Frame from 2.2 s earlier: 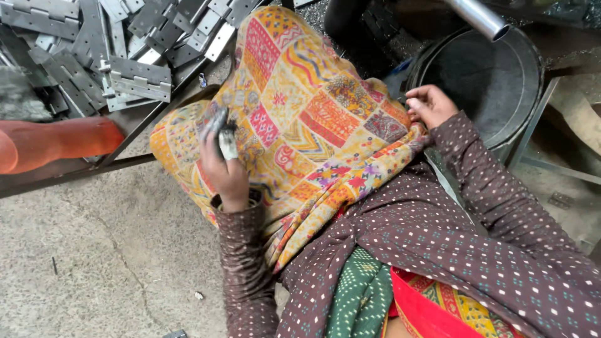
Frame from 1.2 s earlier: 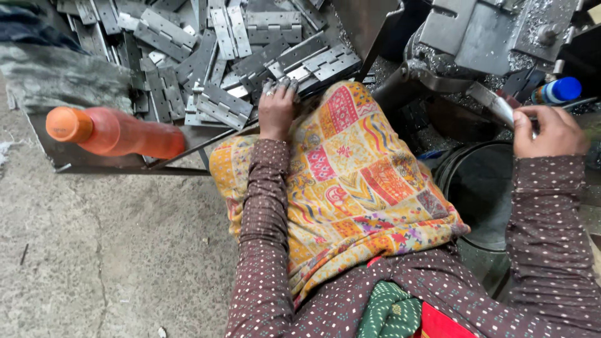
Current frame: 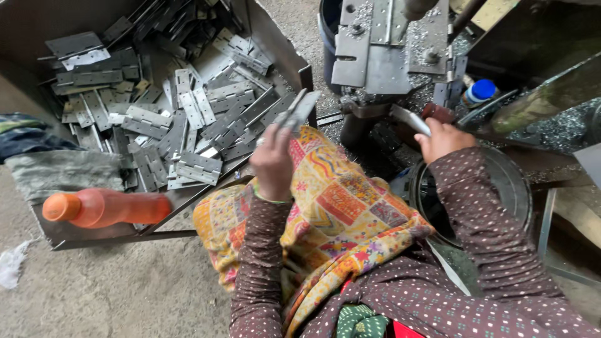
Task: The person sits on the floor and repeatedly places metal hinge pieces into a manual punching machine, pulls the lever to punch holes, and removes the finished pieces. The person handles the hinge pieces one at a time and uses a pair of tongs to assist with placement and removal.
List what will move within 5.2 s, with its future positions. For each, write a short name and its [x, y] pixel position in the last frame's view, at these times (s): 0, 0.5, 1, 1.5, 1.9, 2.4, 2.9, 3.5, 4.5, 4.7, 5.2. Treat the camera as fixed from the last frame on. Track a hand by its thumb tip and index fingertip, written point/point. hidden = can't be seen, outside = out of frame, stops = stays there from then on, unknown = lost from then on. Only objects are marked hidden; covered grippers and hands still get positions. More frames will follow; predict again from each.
metal machine lever: [408, 119] [411, 130] [408, 128] [408, 133] [399, 152] [400, 153] [400, 154] [399, 154] [409, 140] stops
steel hinge: [388, 21] [388, 21] [388, 21] [389, 10] [391, 2] hidden hidden hidden hidden hidden hidden
steel hinge: [297, 113] [388, 67] [387, 61] [387, 60] [387, 53] [386, 41] [391, 29] [392, 16] [399, 75] [392, 40] [366, 71]
left hand: [281, 135]/[288, 122] [395, 98]/[388, 79] [385, 96]/[379, 89] [385, 91]/[381, 88] [379, 90]/[376, 82] [381, 78]/[377, 73] [389, 65]/[383, 62] [380, 54]/[379, 56] [390, 75]/[379, 67] [384, 57]/[375, 53] [370, 80]/[346, 60]
right hand: [418, 136]/[430, 123] [414, 151]/[431, 140] [412, 152]/[432, 145] [411, 155]/[429, 151] [400, 170]/[416, 162] [398, 173]/[411, 167] [401, 170]/[416, 162] [400, 171]/[416, 162] [423, 136]/[443, 123] [422, 138]/[440, 123] [421, 143]/[436, 127]

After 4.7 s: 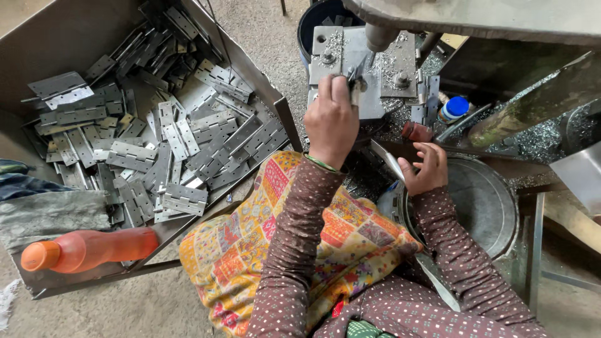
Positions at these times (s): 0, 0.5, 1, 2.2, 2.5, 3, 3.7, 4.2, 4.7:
metal machine lever: [387, 158] [386, 157] [384, 155] [391, 159] [383, 170] [388, 168] [392, 157] [395, 157] [391, 161]
steel hinge: [358, 73] [341, 98] [360, 86] [359, 66] [361, 56] [360, 45] stops
steel hinge: [241, 135] [241, 135] [241, 135] [241, 135] [241, 135] [241, 135] [238, 134] [235, 134] [320, 119]
left hand: [352, 90]/[343, 86] [345, 106]/[320, 88] [358, 107]/[353, 92] [357, 96]/[354, 90] [362, 95]/[357, 87] [356, 83]/[354, 82] [242, 145]/[227, 131] [224, 154]/[219, 145] [295, 147]/[296, 131]
right hand: [401, 158]/[417, 143] [400, 163]/[414, 147] [398, 169]/[410, 153] [390, 182]/[409, 171] [383, 186]/[398, 181] [385, 187]/[401, 180] [394, 173]/[406, 156] [397, 174]/[409, 158] [391, 175]/[402, 160]

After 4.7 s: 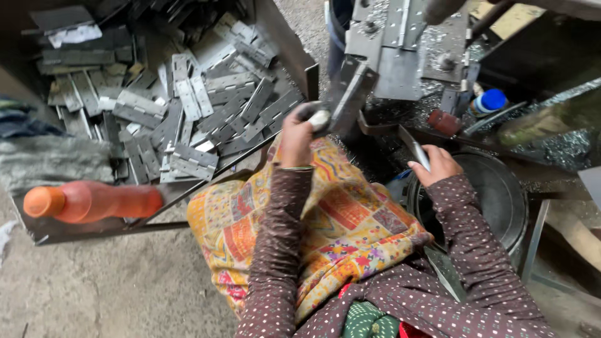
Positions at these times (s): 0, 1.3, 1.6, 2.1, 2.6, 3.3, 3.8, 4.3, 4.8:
metal machine lever: [414, 148] [401, 158] [404, 152] [410, 146] [411, 145] [410, 143] [413, 150] [412, 148] [404, 156]
steel hinge: [405, 21] [408, 4] [404, 2] hidden hidden hidden hidden hidden hidden
steel hinge: [349, 94] [399, 59] [399, 45] [403, 35] [405, 25] [401, 66] [406, 68] [385, 71] [400, 56]
left hand: [318, 121]/[321, 104] [389, 94]/[386, 81] [392, 74]/[388, 64] [395, 70]/[391, 64] [391, 68]/[390, 65] [396, 109]/[392, 104] [408, 81]/[405, 72] [394, 99]/[366, 79] [391, 85]/[388, 68]
right hand: [412, 163]/[425, 149] [396, 177]/[414, 166] [399, 173]/[417, 168] [404, 168]/[426, 161] [404, 172]/[425, 165] [418, 154]/[436, 142] [428, 148]/[442, 139] [425, 151]/[437, 142] [401, 170]/[421, 159]

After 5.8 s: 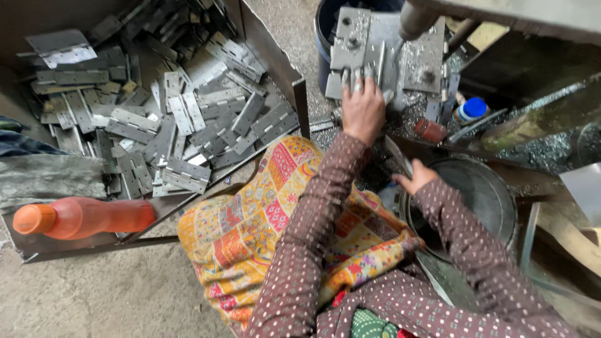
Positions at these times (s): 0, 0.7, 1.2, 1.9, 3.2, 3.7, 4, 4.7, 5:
metal machine lever: [398, 156] [397, 153] [399, 154] [400, 158] [409, 147] [412, 149] [407, 151] [399, 152] [401, 154]
steel hinge: [379, 66] [384, 51] [385, 48] [386, 36] [385, 34] [385, 34] [385, 34] [385, 34] [385, 28]
steel hinge: [219, 125] [219, 125] [219, 125] [219, 125] [217, 129] [222, 132] [213, 120] [380, 84] [382, 80]
left hand: [375, 97]/[371, 86] [376, 90]/[373, 83] [380, 90]/[376, 88] [376, 75]/[374, 75] [205, 140]/[202, 128] [210, 139]/[209, 135] [211, 137]/[206, 127] [379, 113]/[381, 96] [377, 111]/[374, 102]
right hand: [394, 176]/[410, 170] [393, 175]/[412, 170] [392, 177]/[412, 170] [396, 179]/[414, 174] [421, 159]/[433, 154] [420, 160]/[432, 154] [417, 163]/[428, 155] [405, 165]/[416, 157] [399, 172]/[414, 159]

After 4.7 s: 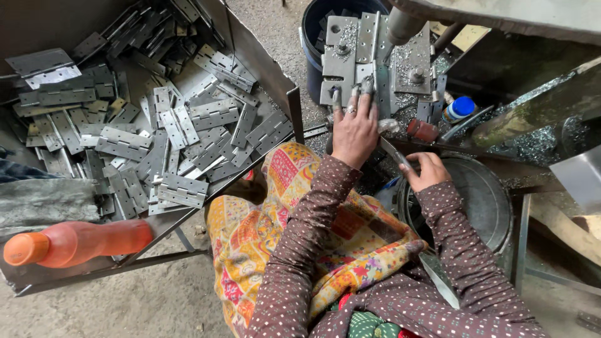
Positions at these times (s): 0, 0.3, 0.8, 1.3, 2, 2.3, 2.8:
metal machine lever: [394, 153] [396, 155] [391, 165] [397, 158] [392, 163] [392, 166] [389, 169]
steel hinge: [373, 88] [374, 83] [375, 82] [375, 82] [372, 65] [372, 64] [376, 51]
left hand: [374, 116]/[374, 99] [371, 114]/[368, 106] [373, 115]/[370, 105] [375, 116]/[370, 107] [369, 95]/[366, 89] [367, 102]/[365, 100] [369, 91]/[368, 88]
right hand: [402, 165]/[412, 157] [396, 173]/[410, 159] [393, 181]/[407, 175] [394, 179]/[411, 174] [390, 183]/[405, 176] [386, 182]/[400, 170] [385, 186]/[400, 177]

